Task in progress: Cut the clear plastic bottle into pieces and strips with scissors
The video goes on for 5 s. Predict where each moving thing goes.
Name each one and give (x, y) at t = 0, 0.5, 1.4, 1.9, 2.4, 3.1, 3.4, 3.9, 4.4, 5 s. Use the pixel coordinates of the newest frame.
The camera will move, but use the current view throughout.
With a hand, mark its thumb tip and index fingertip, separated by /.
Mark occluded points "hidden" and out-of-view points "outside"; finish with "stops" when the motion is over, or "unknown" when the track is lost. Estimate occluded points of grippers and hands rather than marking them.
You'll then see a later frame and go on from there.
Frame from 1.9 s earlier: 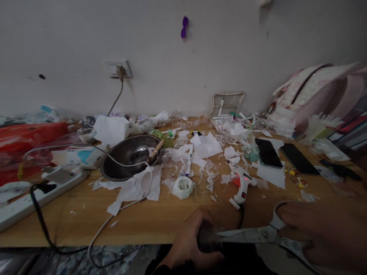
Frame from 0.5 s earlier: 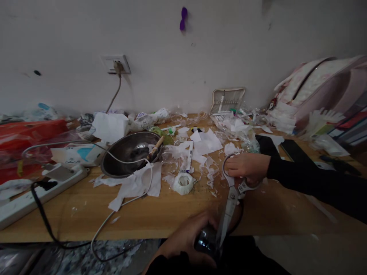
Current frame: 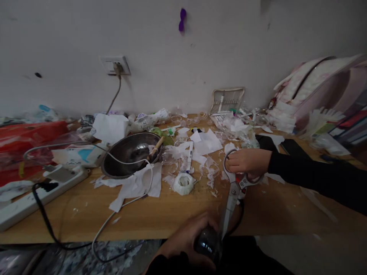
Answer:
large silver scissors: (234, 191) (234, 191) (235, 193) (239, 186) (242, 179) (222, 142) (222, 142) (219, 146) stops
clear plastic bottle piece: (208, 243) (207, 244) (208, 243) (198, 218) (203, 202) (203, 155) stops
left hand: outside/(216, 238) outside/(218, 240) outside/(217, 240) (209, 232)/(203, 207) (215, 208)/(206, 197) (207, 155)/(209, 149) (204, 154)/(207, 154) (203, 157)/(207, 158) (204, 156)/(208, 153) (204, 157)/(209, 155)
right hand: (241, 171)/(233, 173) (234, 179)/(230, 172) (235, 180)/(234, 172) unknown

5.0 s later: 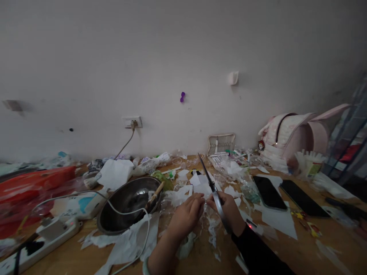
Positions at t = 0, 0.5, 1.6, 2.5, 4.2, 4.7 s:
left hand: (202, 204)/(206, 202) (201, 202)/(205, 201) (198, 202)/(202, 195) (196, 206)/(203, 201) (198, 206)/(201, 207) (198, 195)/(199, 192)

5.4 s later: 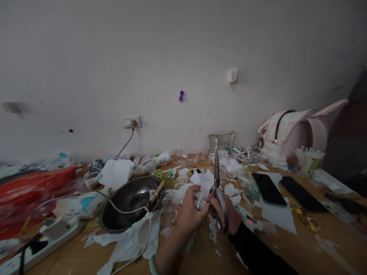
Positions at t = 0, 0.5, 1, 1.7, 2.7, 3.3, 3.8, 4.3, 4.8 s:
large silver scissors: (217, 188) (216, 189) (219, 188) (208, 196) (204, 199) (203, 201) (204, 199) (205, 197) (202, 199)
clear plastic bottle piece: (200, 200) (202, 201) (195, 196) (180, 185) (173, 180) (173, 180) (175, 181) stops
left hand: (206, 203)/(201, 192) (207, 204)/(203, 192) (206, 199)/(195, 186) (176, 177)/(175, 178) (178, 179)/(170, 172) (178, 180)/(170, 173) (181, 181)/(172, 174) (182, 186)/(175, 178) (178, 189)/(173, 185)
right hand: (208, 197)/(209, 202) (208, 200)/(210, 204) (211, 198)/(207, 198) (202, 202)/(209, 212) (203, 206)/(202, 209) (203, 206)/(205, 213) unknown

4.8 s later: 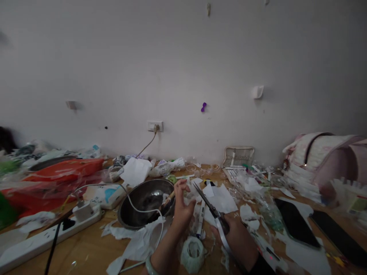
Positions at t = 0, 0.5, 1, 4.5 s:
left hand: (193, 199)/(189, 193) (189, 204)/(187, 192) (190, 204)/(188, 194) (182, 190)/(176, 186)

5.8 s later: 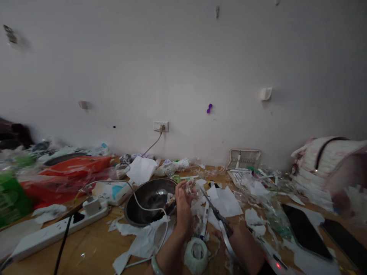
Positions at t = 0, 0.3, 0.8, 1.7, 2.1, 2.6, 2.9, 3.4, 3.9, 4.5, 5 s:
left hand: (181, 187)/(185, 183) (180, 186)/(184, 184) (181, 186)/(185, 184) (185, 185)/(188, 185) (184, 184)/(187, 185) (186, 185)/(186, 184) (185, 184)/(186, 183) (184, 184)/(187, 183) (191, 184)/(198, 189) (187, 182)/(195, 190) (186, 181)/(194, 189)

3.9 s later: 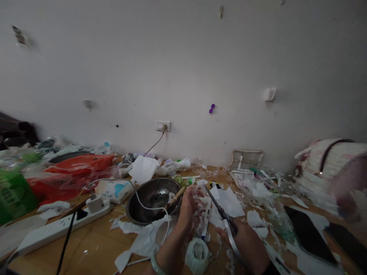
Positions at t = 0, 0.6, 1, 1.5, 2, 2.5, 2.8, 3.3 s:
left hand: (193, 184)/(199, 189) (189, 182)/(197, 190) (188, 181)/(196, 190) (186, 179)/(194, 187) (192, 182)/(198, 195) (191, 181)/(193, 185) (188, 179)/(192, 185) (189, 181)/(188, 185)
right hand: (219, 228)/(226, 231) (224, 228)/(227, 231) (221, 226)/(228, 236) (224, 231)/(226, 234) (225, 235)/(225, 236) (220, 229)/(224, 236) (216, 233)/(221, 234) (221, 236)/(223, 236)

